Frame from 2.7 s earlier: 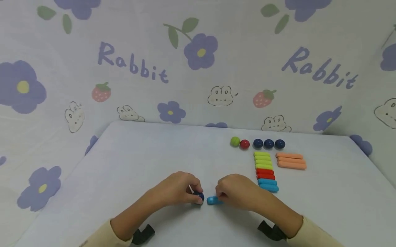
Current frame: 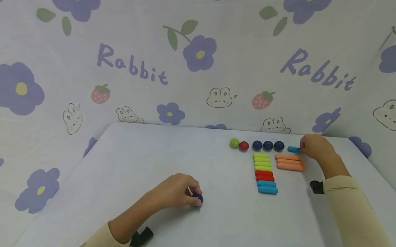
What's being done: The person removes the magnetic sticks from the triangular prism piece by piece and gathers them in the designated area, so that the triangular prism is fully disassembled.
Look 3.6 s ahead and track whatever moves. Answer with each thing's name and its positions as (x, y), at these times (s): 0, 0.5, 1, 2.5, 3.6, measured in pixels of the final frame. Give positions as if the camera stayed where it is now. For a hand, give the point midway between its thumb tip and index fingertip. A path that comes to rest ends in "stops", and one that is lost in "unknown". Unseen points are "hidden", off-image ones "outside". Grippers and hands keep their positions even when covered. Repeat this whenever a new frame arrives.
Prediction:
light blue magnetic stick: (295, 150) (312, 158) (302, 205) (270, 196) (270, 196)
dark blue magnetic ball: (197, 200) (197, 200) (197, 199) (235, 215) (291, 147)
left hand: (203, 194) (203, 195) (203, 195) (205, 178) (203, 182)
right hand: (296, 149) (304, 155) (294, 196) (230, 208) (282, 144)

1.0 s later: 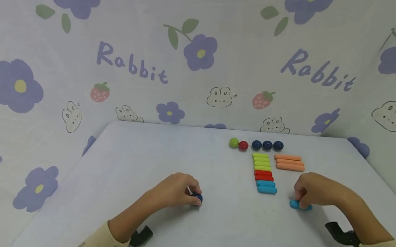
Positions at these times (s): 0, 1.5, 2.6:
light blue magnetic stick: (301, 205) (269, 196) (269, 196)
dark blue magnetic ball: (197, 198) (234, 215) (290, 147)
left hand: (203, 194) (204, 177) (203, 181)
right hand: (293, 196) (230, 208) (281, 144)

